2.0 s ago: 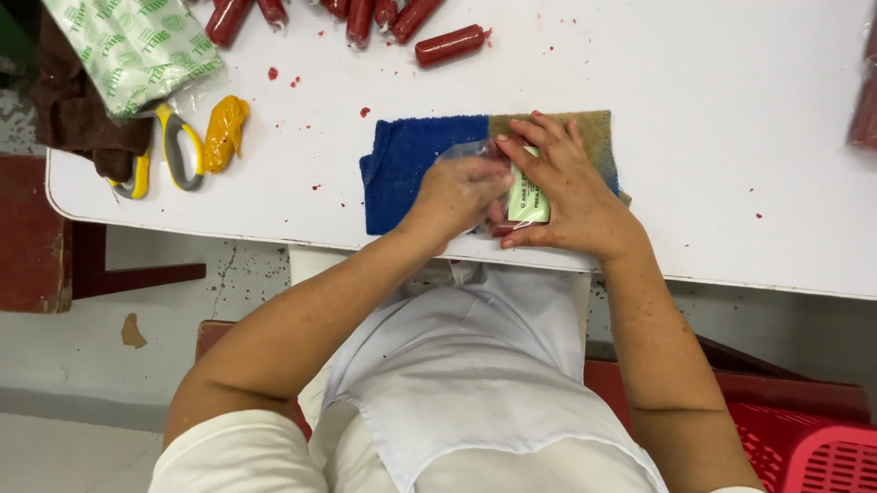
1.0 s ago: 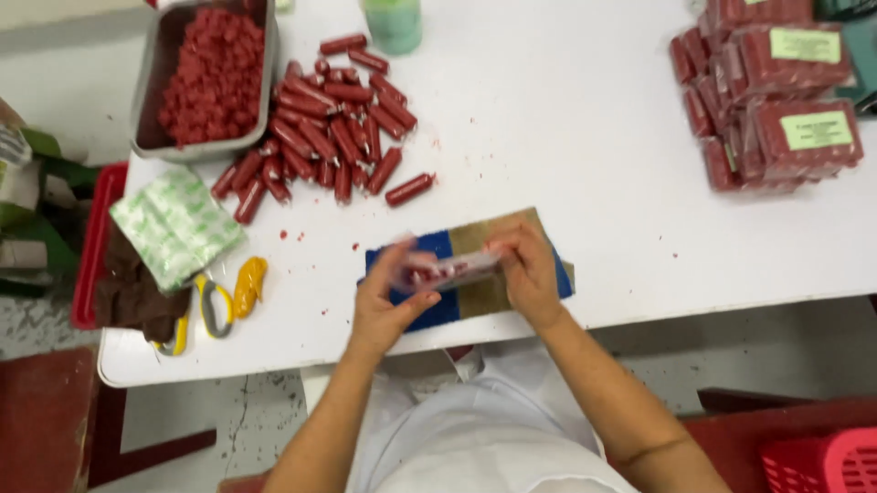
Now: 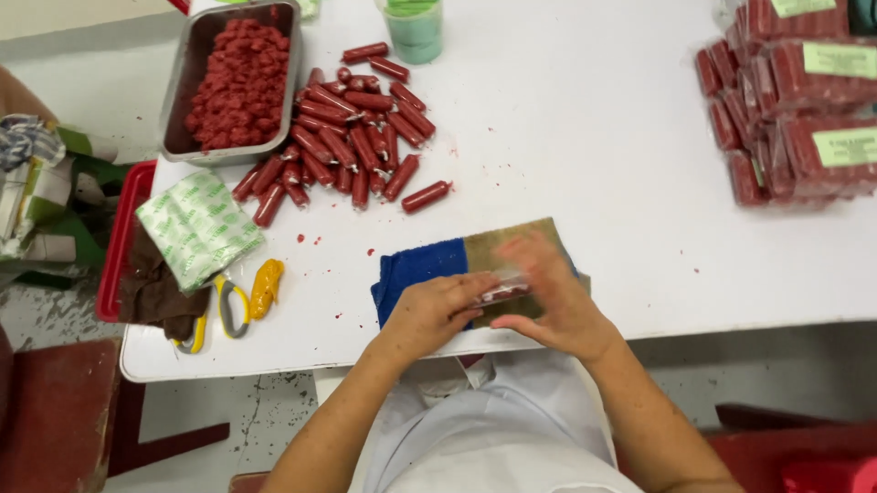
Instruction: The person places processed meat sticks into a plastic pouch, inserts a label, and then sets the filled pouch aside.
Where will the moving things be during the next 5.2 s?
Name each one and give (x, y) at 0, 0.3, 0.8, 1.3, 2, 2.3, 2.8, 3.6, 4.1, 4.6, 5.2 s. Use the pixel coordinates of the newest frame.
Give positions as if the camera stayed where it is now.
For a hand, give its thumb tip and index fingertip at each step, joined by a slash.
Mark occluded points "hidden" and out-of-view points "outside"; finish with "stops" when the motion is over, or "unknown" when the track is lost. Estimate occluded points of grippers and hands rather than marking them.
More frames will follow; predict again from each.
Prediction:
filled, labelled pouch of meat sticks: (500, 290) (491, 280) (860, 158) (853, 140) hidden hidden hidden hidden hidden hidden hidden
clear plastic pouch: hidden hidden hidden hidden hidden hidden hidden (514, 302) (542, 254) (545, 256) (540, 244)
left hand: (484, 310)/(492, 281) (474, 302)/(471, 274) (471, 295)/(476, 272) (464, 293)/(471, 276) (473, 301)/(479, 284) (395, 307)/(400, 310) (228, 278)/(237, 269) (391, 340)/(465, 291) (526, 264)/(521, 273) (457, 213)/(459, 186) (436, 108)/(410, 95)
right hand: (488, 329)/(498, 250) (494, 313)/(534, 216) outside outside (509, 294)/(504, 277) (512, 294)/(508, 276) (515, 296)/(508, 282) (538, 308)/(592, 233) (542, 274)/(578, 220) (510, 309)/(514, 282) (525, 280)/(527, 271)

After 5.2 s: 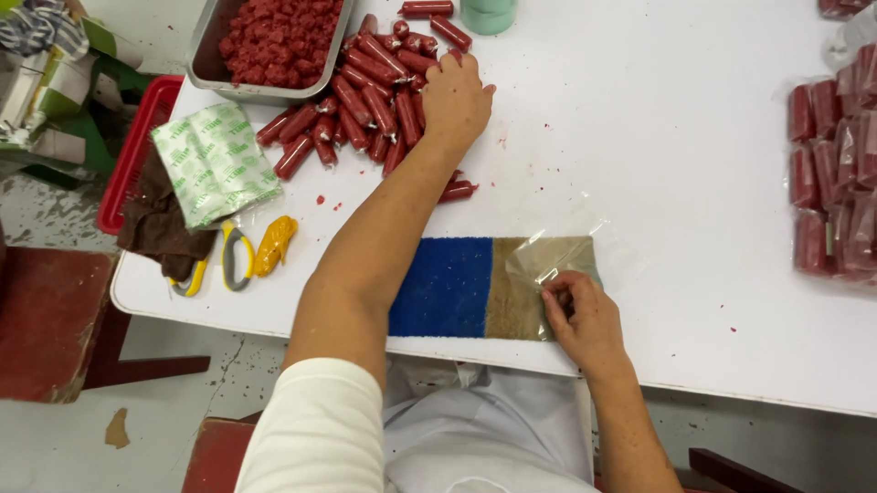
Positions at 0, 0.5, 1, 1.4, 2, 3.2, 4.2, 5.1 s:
clear plastic pouch: (573, 263) (581, 253) (580, 256) (583, 252) (586, 258) (568, 250) (549, 293) (518, 296)
pair of red meat sticks: (452, 85) (471, 176) (479, 296) (479, 296) (479, 296) (490, 345) (481, 330) (538, 302)
red meat stick: (451, 192) (451, 192) (452, 189) (476, 272) (466, 283) (491, 316) hidden hidden
red meat stick: hidden hidden (428, 178) (428, 178) (431, 172) (483, 304) hidden hidden
left hand: (492, 88)/(467, 67) (476, 190)/(496, 152) (450, 200)/(460, 182) (476, 295)/(481, 268) (433, 186)/(436, 163) (471, 339)/(517, 286) (503, 344)/(501, 298) (505, 315)/(508, 277)
right hand: (547, 297)/(552, 287) (540, 297)/(544, 289) (561, 306)/(536, 301) (556, 304)/(548, 293) (558, 307)/(547, 295) (560, 317)/(543, 274) (526, 355)/(488, 305) (486, 347)/(465, 317)

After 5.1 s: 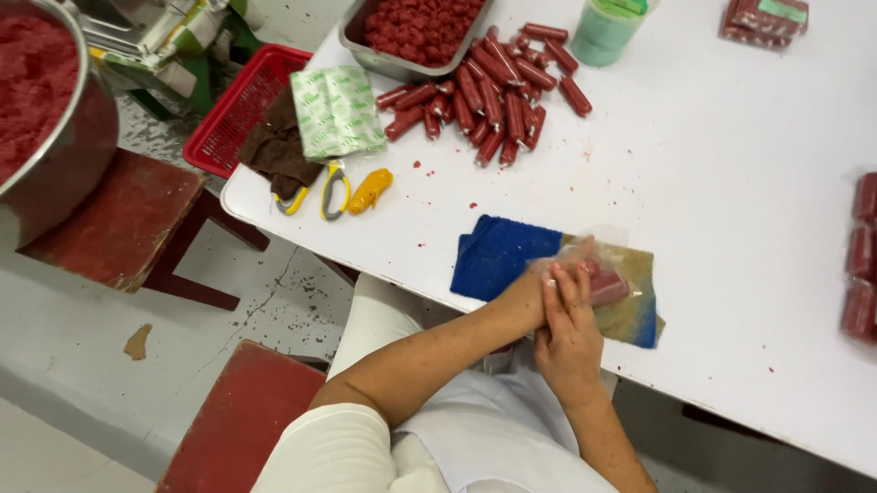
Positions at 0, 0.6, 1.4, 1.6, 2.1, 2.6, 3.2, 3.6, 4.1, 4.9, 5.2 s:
clear plastic pouch: (589, 274) (571, 255) (565, 244) (556, 267) (554, 264) (550, 264) (566, 271) (560, 270) (596, 267) (593, 271) (587, 270)
pair of red meat sticks: (603, 286) (580, 273) (579, 266) (562, 293) (567, 294) (567, 294) (567, 294) (591, 294) (647, 258) (627, 278) (620, 275)
red meat stick: hidden hidden hidden hidden (514, 109) (453, 211) (540, 273) (533, 278) (558, 271) (607, 259) (602, 258)
left hand: (573, 288)/(578, 260) (567, 281)/(589, 252) (556, 275)/(574, 243) (552, 297)/(586, 270) (531, 121)/(521, 91) (456, 226)/(455, 205) (535, 286)/(542, 267) (511, 280)/(511, 278) (539, 274)/(533, 229) (580, 335)/(574, 301) (572, 330)/(573, 326)
right hand: (547, 314)/(542, 277) (610, 271)/(617, 252) (606, 271)/(614, 251) (585, 282)/(586, 260) (592, 279)/(585, 251) (588, 284)/(602, 248) (585, 288)/(602, 251) (637, 267)/(594, 234) (547, 306)/(587, 249) (649, 302)/(663, 280) (628, 298)/(646, 279)

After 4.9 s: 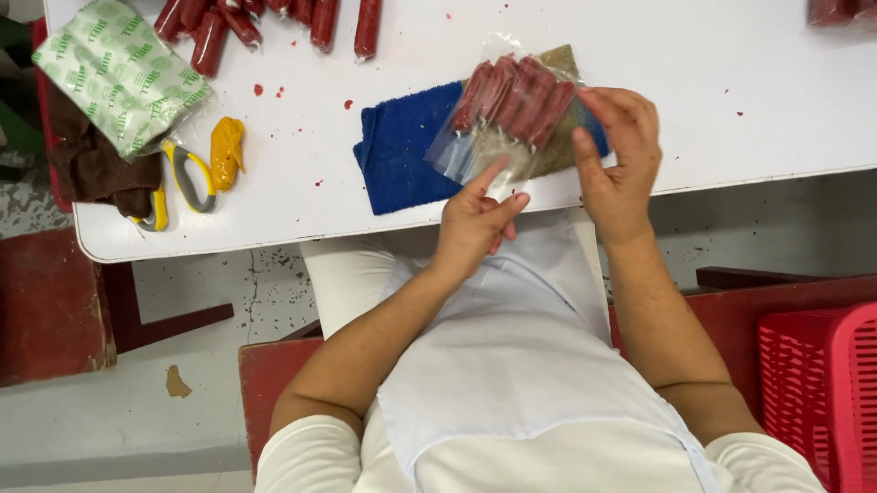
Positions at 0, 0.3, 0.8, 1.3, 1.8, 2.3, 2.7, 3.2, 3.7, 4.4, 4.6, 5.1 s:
clear plastic pouch: (504, 120) (500, 120) (479, 133) (514, 115) (514, 115) (510, 111) (506, 93) (505, 107) (512, 105) (526, 118) (504, 120) (502, 130)
pair of red meat sticks: (544, 110) (537, 108) (516, 134) (537, 83) (537, 83) (537, 83) (537, 83) (537, 83) (537, 83) (559, 104) (541, 120) hidden
red meat stick: (515, 96) (513, 96) (495, 112) (508, 83) (508, 83) (508, 83) (508, 83) (508, 83) (508, 83) (527, 97) (518, 104) hidden
left hand: (524, 198)/(506, 161) (515, 194)/(517, 187) (388, 183)/(384, 177) (387, 202)/(379, 155) (399, 214)/(378, 167) (493, 189)/(453, 168) (467, 175)/(461, 185) (482, 128)/(508, 85) (514, 149)/(499, 92) (513, 133)/(492, 102) (439, 162)/(411, 112) (504, 131)/(448, 78)
right hand: (574, 129)/(581, 93) (557, 131)/(567, 98) (514, 166)/(527, 112) (561, 117)/(573, 64) (517, 185)/(527, 131) (479, 163)/(484, 108) (461, 105)/(473, 77) (538, 169)/(536, 160) (532, 172)/(533, 171) (553, 115)/(560, 87) (546, 118)/(559, 55) (511, 158)/(502, 102)

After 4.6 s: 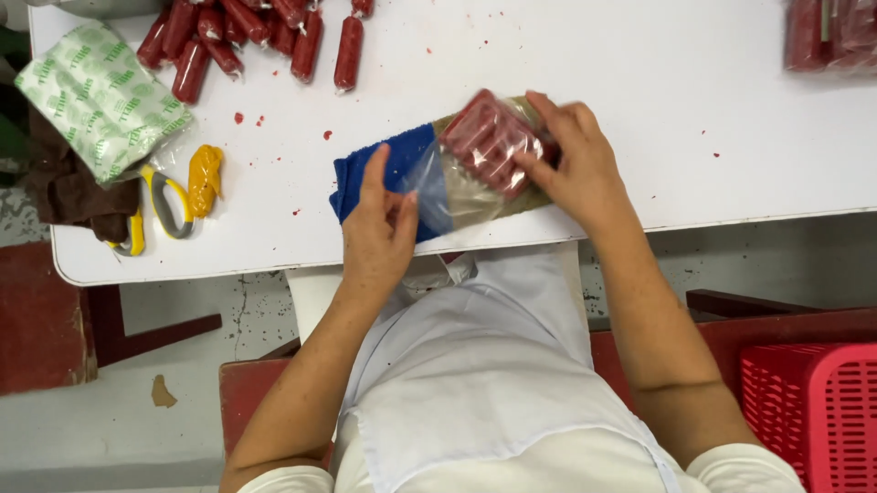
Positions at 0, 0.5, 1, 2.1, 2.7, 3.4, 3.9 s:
pair of red meat sticks: (510, 160) hidden hidden (510, 181) stops
red meat stick: (491, 141) hidden hidden (507, 149) stops
left hand: (410, 197)/(382, 148) (470, 174)/(420, 116) (475, 140)/(422, 66) (403, 98)/(403, 105) (424, 128)/(424, 132) (367, 232)/(364, 180) (344, 273)/(323, 216)
right hand: (517, 156)/(531, 95) (482, 194)/(473, 141) (471, 214)/(483, 134) (475, 217)/(495, 130) (475, 215)/(493, 128) (507, 205)/(499, 115) (502, 206)/(507, 116)

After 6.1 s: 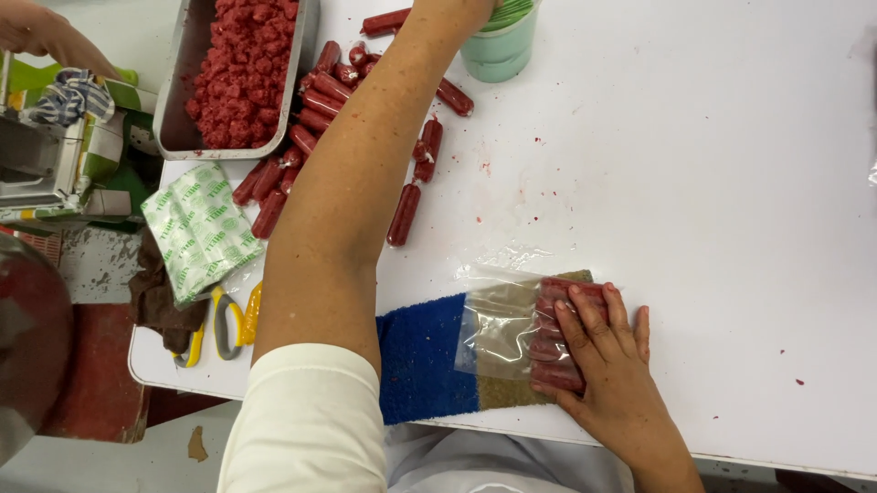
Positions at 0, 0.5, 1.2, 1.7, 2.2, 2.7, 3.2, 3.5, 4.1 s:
clear plastic pouch: (528, 329) (529, 324) (530, 345) (519, 341) (534, 335) (552, 332) (533, 333) (535, 366) (522, 419)
pair of red meat sticks: (554, 362) (554, 362) (554, 362) (554, 362) (554, 362) (554, 362) (572, 352) (558, 378) hidden
light green paper label: hidden hidden (475, 177) (467, 305) (522, 319) (557, 326) (556, 325) (561, 360) hidden
right hand: (540, 388)/(559, 305) (539, 384)/(558, 301) (531, 407)/(558, 313) (530, 391)/(565, 309) (533, 393)/(564, 308) (532, 383)/(556, 298) (492, 281)/(492, 263) (543, 301)/(545, 292) (595, 406)/(601, 405)

